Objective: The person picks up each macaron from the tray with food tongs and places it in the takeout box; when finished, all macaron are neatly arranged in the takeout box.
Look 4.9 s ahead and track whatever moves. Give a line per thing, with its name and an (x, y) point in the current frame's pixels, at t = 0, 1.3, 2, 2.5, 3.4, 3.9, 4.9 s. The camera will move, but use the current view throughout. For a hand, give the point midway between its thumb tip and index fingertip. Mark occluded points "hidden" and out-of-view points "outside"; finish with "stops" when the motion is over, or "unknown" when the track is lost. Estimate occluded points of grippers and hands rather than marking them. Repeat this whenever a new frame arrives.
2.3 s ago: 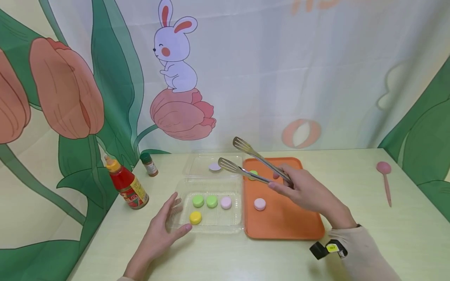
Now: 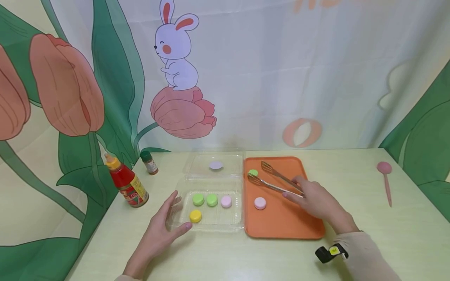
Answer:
metal food tongs: (281, 182) (279, 183) (293, 164) (275, 167) (241, 208) (238, 212) (238, 203)
green macaron: (253, 173) (258, 173) (271, 150) (250, 152) (210, 206) (209, 214) (210, 216)
right hand: (282, 186) (281, 188) (294, 175) (281, 180) (249, 208) (246, 212) (248, 204)

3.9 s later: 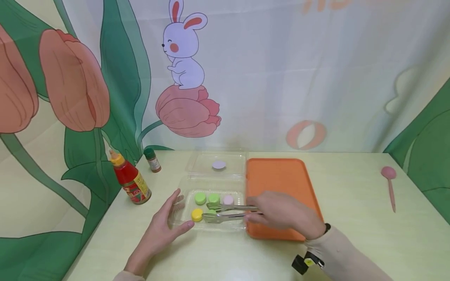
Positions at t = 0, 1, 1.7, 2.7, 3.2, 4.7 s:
metal food tongs: (240, 212) (241, 203) (269, 173) (299, 191) (296, 210) (292, 216)
right hand: (249, 212) (251, 205) (276, 186) (302, 200) (301, 217) (296, 221)

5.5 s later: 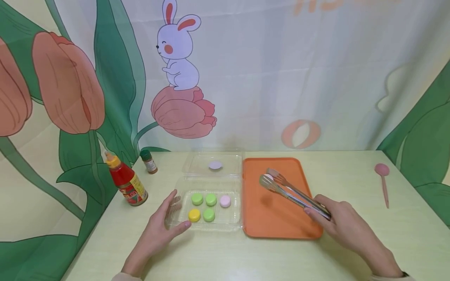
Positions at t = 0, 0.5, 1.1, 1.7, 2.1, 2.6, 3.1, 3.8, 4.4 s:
metal food tongs: (297, 196) (279, 196) (254, 202) (248, 207) (246, 207) (246, 207) (256, 179) (325, 154) (351, 171)
pink macaron: (269, 179) (249, 182) (223, 198) (222, 211) (223, 214) stops
right hand: (302, 207) (288, 208) (268, 206) (257, 206) (254, 207) (256, 207) (268, 187) (320, 166) (342, 177)

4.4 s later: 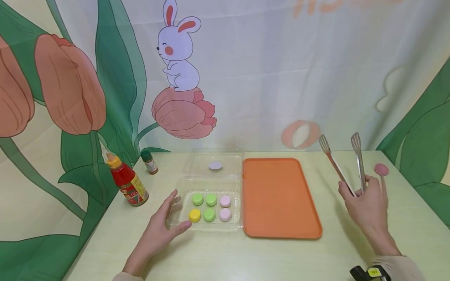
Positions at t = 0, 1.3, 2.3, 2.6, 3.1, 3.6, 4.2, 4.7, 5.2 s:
metal food tongs: (349, 171) (336, 189) stops
right hand: (341, 177) (332, 191) (326, 173) (305, 161) (264, 157) (245, 167) (241, 173) stops

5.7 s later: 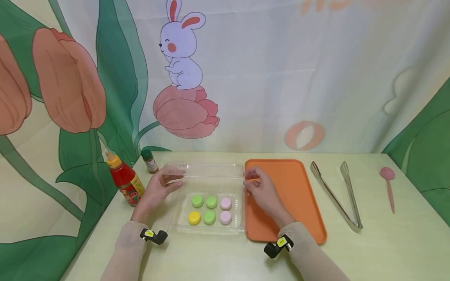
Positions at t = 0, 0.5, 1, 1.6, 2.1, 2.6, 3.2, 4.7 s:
left hand: (185, 174) (182, 175) (183, 177) (182, 177) (182, 177) (170, 195) (174, 206) (175, 206)
right hand: (242, 176) (243, 177) (247, 173) (240, 200) (241, 204) (240, 205) stops

